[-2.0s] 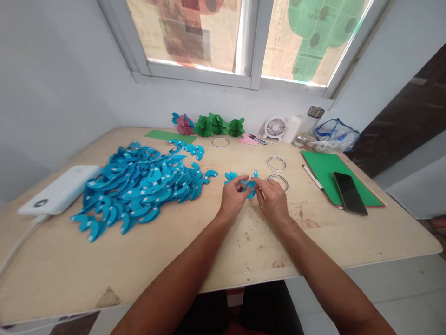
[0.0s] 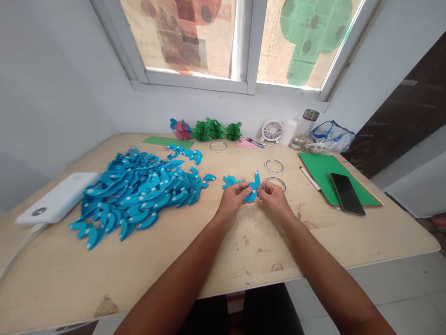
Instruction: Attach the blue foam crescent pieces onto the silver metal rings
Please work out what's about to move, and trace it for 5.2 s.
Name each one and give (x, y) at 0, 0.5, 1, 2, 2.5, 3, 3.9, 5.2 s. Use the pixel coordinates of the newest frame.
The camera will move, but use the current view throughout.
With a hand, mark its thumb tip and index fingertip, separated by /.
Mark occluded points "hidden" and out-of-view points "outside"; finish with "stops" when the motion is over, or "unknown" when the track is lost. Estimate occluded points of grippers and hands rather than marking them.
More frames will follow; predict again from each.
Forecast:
blue foam crescent chain: (254, 188) (256, 195) (257, 197) (248, 189) (236, 192) (236, 192) hidden hidden
left hand: (254, 189)/(253, 188) (258, 194)/(255, 197) (261, 201)/(257, 205) (251, 188)/(247, 195) (183, 176)/(183, 171) (231, 198)/(231, 196) (252, 190)/(251, 189) (251, 196)/(252, 195)
right hand: (255, 191)/(257, 193) (259, 184)/(261, 191) (261, 184)/(261, 189) (266, 179)/(262, 183) (263, 182)/(259, 183) (262, 184)/(257, 185) (253, 190)/(252, 197) (254, 195)/(252, 184)

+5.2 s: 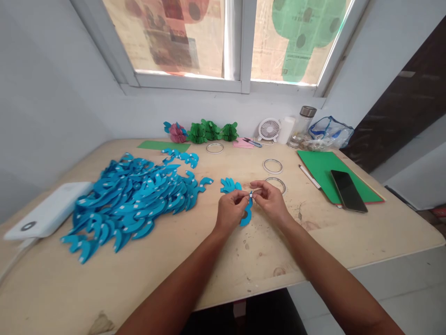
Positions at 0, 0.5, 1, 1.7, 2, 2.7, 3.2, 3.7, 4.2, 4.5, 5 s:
blue foam crescent chain: (247, 210) (248, 211) (248, 210) (249, 197) (247, 205) (245, 207) (248, 208) (247, 202) stops
pink thread snips: hidden hidden hidden hidden hidden hidden hidden (267, 193) (269, 195) (267, 190) (273, 178)
left hand: (250, 198)/(251, 197) (250, 199)/(251, 200) (251, 199)/(253, 200) (246, 199)/(249, 201) (246, 199)/(249, 201) (247, 195)/(247, 195) (250, 196)/(250, 197) (249, 196)/(248, 197) (244, 195)/(243, 192) (246, 196)/(247, 194) (247, 195)/(248, 193)
right hand: (253, 197)/(250, 186) (255, 197)/(251, 186) (255, 197)/(251, 186) (255, 194)/(252, 188) (256, 193)/(254, 187) (254, 193)/(249, 192) (252, 194)/(254, 195) (267, 185)/(264, 187) (272, 189)/(272, 191) (268, 192)/(271, 196) (272, 183)/(271, 187)

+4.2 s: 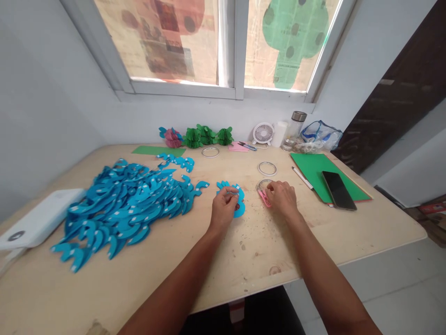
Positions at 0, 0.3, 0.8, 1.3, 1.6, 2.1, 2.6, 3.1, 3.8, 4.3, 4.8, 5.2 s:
pink thread snips: (264, 196) (262, 192) (268, 180) (252, 191) (250, 193) (252, 190) (255, 187) (259, 185) (256, 187) (256, 187) (263, 184) (267, 184)
left hand: (239, 197)/(238, 194) (242, 198)/(242, 196) (242, 197)/(244, 195) (242, 197)/(246, 193) (242, 194)/(244, 192) (241, 193)/(242, 193) (244, 197)/(247, 199) (244, 197)/(246, 200) (247, 199)/(247, 205) (245, 201)/(247, 205) (242, 194)/(244, 199) (242, 195)/(243, 197)
right hand: (267, 190)/(267, 192) (263, 194)/(266, 197) (266, 185)/(265, 188) (251, 193)/(248, 201) (250, 194)/(248, 203) (251, 191)/(249, 199) (246, 194)/(253, 197) (250, 190)/(257, 193) (248, 194)/(249, 191) (248, 193)/(250, 190) (255, 189)/(254, 187) (263, 187)/(261, 186)

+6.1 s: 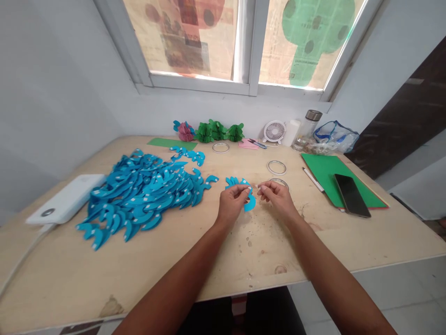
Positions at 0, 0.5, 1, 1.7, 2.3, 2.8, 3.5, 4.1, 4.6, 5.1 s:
right hand: (261, 186)/(259, 188) (264, 184)/(259, 190) (261, 187)/(259, 190) (262, 186)/(260, 185) (257, 190)/(257, 187) (263, 184)/(264, 180) (259, 190)/(259, 180) stops

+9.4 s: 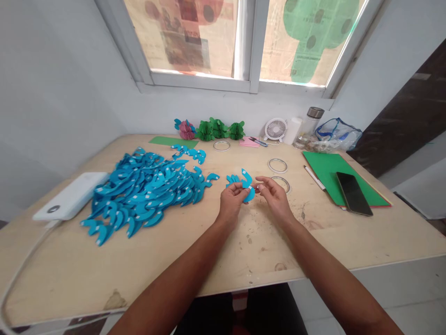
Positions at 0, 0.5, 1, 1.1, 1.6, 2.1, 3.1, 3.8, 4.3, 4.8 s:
blue foam crescent chain: (249, 186) (248, 186) (252, 186) (255, 185) (259, 179) (253, 173) (249, 172) (250, 172) stops
left hand: (252, 189)/(249, 187) (250, 188)/(249, 191) (253, 189)/(252, 192) (252, 189)/(253, 192) (253, 192)/(253, 195) (251, 188)/(252, 190) stops

